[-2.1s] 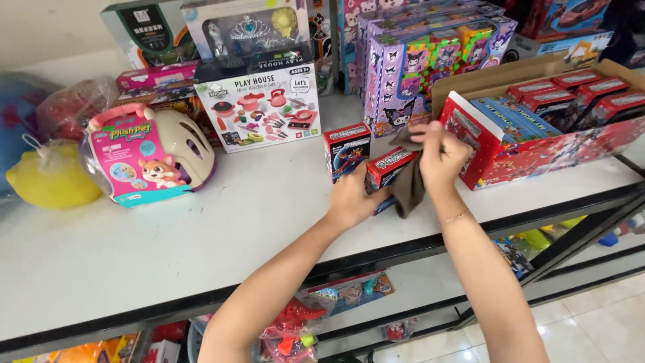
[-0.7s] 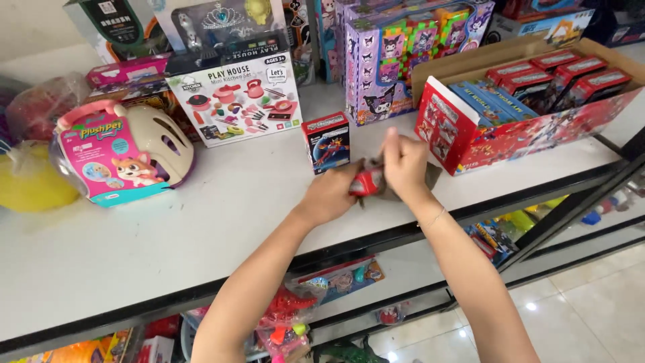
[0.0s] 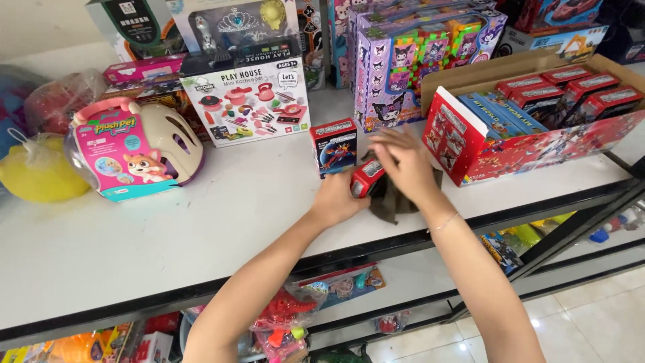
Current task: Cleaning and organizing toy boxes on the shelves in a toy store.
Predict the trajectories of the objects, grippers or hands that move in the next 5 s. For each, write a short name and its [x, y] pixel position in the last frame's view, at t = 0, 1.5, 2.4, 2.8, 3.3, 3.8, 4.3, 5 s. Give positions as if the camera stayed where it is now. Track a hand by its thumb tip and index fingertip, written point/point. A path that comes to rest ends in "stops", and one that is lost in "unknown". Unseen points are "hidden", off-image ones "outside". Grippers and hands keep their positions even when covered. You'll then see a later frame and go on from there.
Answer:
olive-brown cloth: [395, 200] [406, 194] [392, 200] [392, 196] [429, 185] [407, 206] [419, 200] [399, 176]
small red robot toy box: [369, 177] [381, 168] [363, 169] [371, 158] [369, 177] [378, 179] [387, 177] [368, 164]
left hand: [367, 201]/[361, 170] [379, 187]/[365, 147] [380, 181]/[362, 155] [375, 172]/[361, 146] [373, 186]/[360, 162] [372, 184]/[356, 160] [375, 182]/[359, 164] [368, 188]/[349, 164]
right hand: [378, 146]/[373, 146] [416, 119]/[417, 130] [376, 159]/[373, 149] [411, 140]/[398, 151] [370, 159]/[377, 160] [399, 152]/[402, 148] [430, 139]/[428, 150] [444, 123]/[437, 116]

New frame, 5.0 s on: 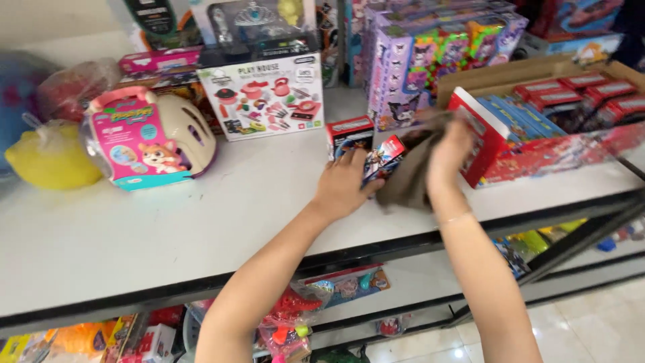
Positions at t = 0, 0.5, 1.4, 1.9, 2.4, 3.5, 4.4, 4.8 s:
olive-brown cloth: [411, 173] [404, 194] [405, 192] [586, 180] [587, 172] [546, 177] [422, 208] [414, 216]
small red robot toy box: [383, 159] [360, 167] [341, 158] stops
small red robot toy box: [556, 104] [556, 104] [556, 104] [556, 104] [549, 110] [472, 119] [396, 174] [386, 174]
left hand: [382, 183]/[363, 158] [351, 191]/[319, 162] [360, 144]/[304, 100] [560, 126]/[549, 106] [532, 123]/[519, 110] [468, 139]/[444, 104] [399, 188]/[379, 164] [395, 188]/[378, 165]
right hand: [459, 122]/[452, 114] [389, 148]/[380, 139] [405, 142]/[402, 137] [600, 105]/[600, 97] [567, 112]/[561, 105] [505, 117]/[510, 86] [420, 152]/[415, 145] [396, 165]/[395, 160]

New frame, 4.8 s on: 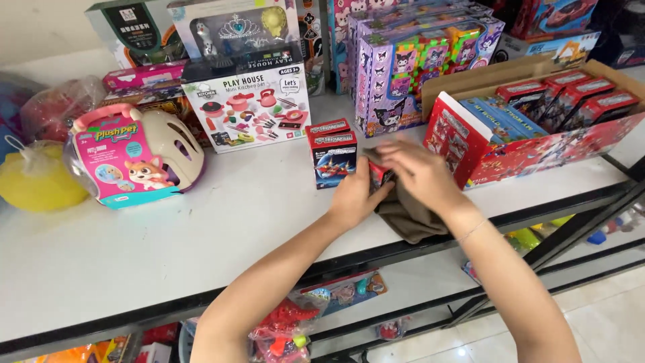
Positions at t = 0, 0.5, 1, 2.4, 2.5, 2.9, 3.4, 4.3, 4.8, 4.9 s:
olive-brown cloth: [408, 212] [411, 214] [411, 215] [411, 195] [413, 197] [414, 208] [412, 210] [442, 203] [415, 209] [412, 212]
small red robot toy box: [379, 172] [380, 176] [388, 176] [387, 156] [380, 154] [391, 171] [374, 177] [391, 168] [391, 173] [384, 177]
left hand: [389, 185]/[371, 163] [389, 184]/[370, 162] [396, 189]/[377, 163] [390, 178]/[372, 159] [389, 172]/[365, 154] [397, 192]/[374, 155] [386, 193]/[367, 166] [382, 195]/[365, 173] [390, 194]/[367, 172] [389, 194]/[366, 172]
right hand: [388, 162]/[387, 158] [382, 171]/[378, 166] [391, 159]/[388, 155] [430, 128]/[422, 124] [433, 125]/[413, 126] [422, 135]/[419, 141] [383, 161]/[380, 157] [376, 178]/[377, 172] [414, 149]/[412, 144] [399, 164]/[396, 159]

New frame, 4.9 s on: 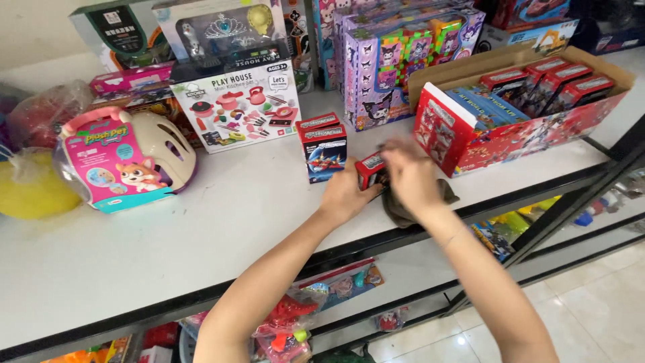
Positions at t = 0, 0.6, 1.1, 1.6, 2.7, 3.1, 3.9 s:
olive-brown cloth: [403, 205] [410, 183] [416, 204] [424, 200] [405, 198] [411, 202] [412, 203]
small red robot toy box: [374, 171] [376, 166] [377, 172] [364, 170] [363, 153] [382, 173] [381, 177]
left hand: [380, 188]/[356, 168] [383, 179]/[368, 168] [389, 188]/[369, 144] [377, 181]/[360, 158] [368, 163]/[348, 148] [380, 185]/[362, 142] [382, 182]/[367, 159]
right hand: [388, 157]/[385, 153] [405, 145]/[411, 116] [383, 157]/[384, 145] [372, 156]/[372, 144] [410, 138]/[400, 146] [405, 148]/[402, 145] [396, 148]/[396, 147]

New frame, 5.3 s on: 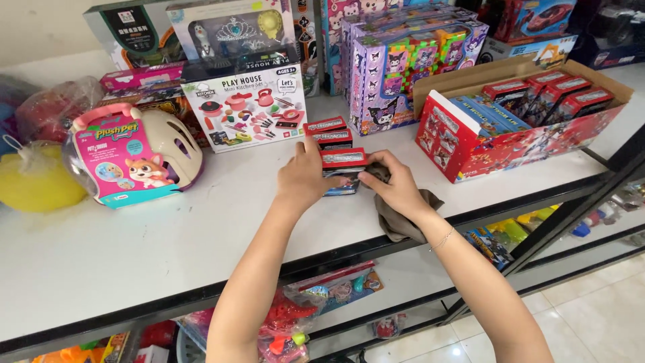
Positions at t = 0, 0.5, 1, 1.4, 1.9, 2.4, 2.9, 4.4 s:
olive-brown cloth: [401, 212] [399, 212] [581, 120] [561, 65] [560, 69] [528, 101] [431, 152] [413, 136]
small red robot toy box: [344, 170] [324, 174] stops
small red robot toy box: [505, 94] [505, 94] [505, 94] [518, 95] [527, 69] [474, 82] [397, 170] [401, 178]
left hand: [348, 187]/[313, 144] [388, 208]/[392, 188] [504, 136]/[487, 130] [489, 102]/[481, 97] [516, 85]/[512, 55] [480, 95]/[438, 48] [413, 181]/[389, 155] [413, 183]/[388, 162]
right hand: [361, 176]/[367, 164] [390, 233]/[386, 206] [564, 133]/[600, 92] [543, 95]/[542, 64] [557, 86]/[550, 58] [512, 102]/[525, 68] [411, 144]/[433, 139] [401, 128]/[414, 129]

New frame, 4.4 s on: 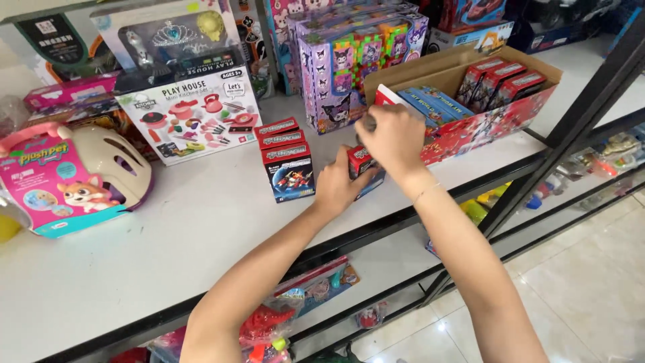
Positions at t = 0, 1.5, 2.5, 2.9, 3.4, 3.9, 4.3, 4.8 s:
olive-brown cloth: [369, 125] [411, 185] [347, 162] [373, 159] [421, 160] [395, 169] [423, 153] [407, 157]
small red robot toy box: [364, 166] [370, 172] [344, 190] [355, 183] [366, 180] [358, 175] [368, 172] [349, 177]
left hand: [376, 171]/[351, 153] [380, 186]/[360, 139] [359, 205]/[341, 186] [361, 202]/[342, 174] [365, 199]/[343, 165] [361, 192]/[325, 144] [356, 191]/[344, 145] [355, 194]/[341, 161]
right hand: [357, 118]/[370, 118] [388, 183]/[382, 151] [336, 165]/[345, 155] [367, 137]/[375, 126] [425, 147]/[421, 134] [380, 163]/[375, 145] [428, 135]/[430, 128] [401, 140]/[405, 130]

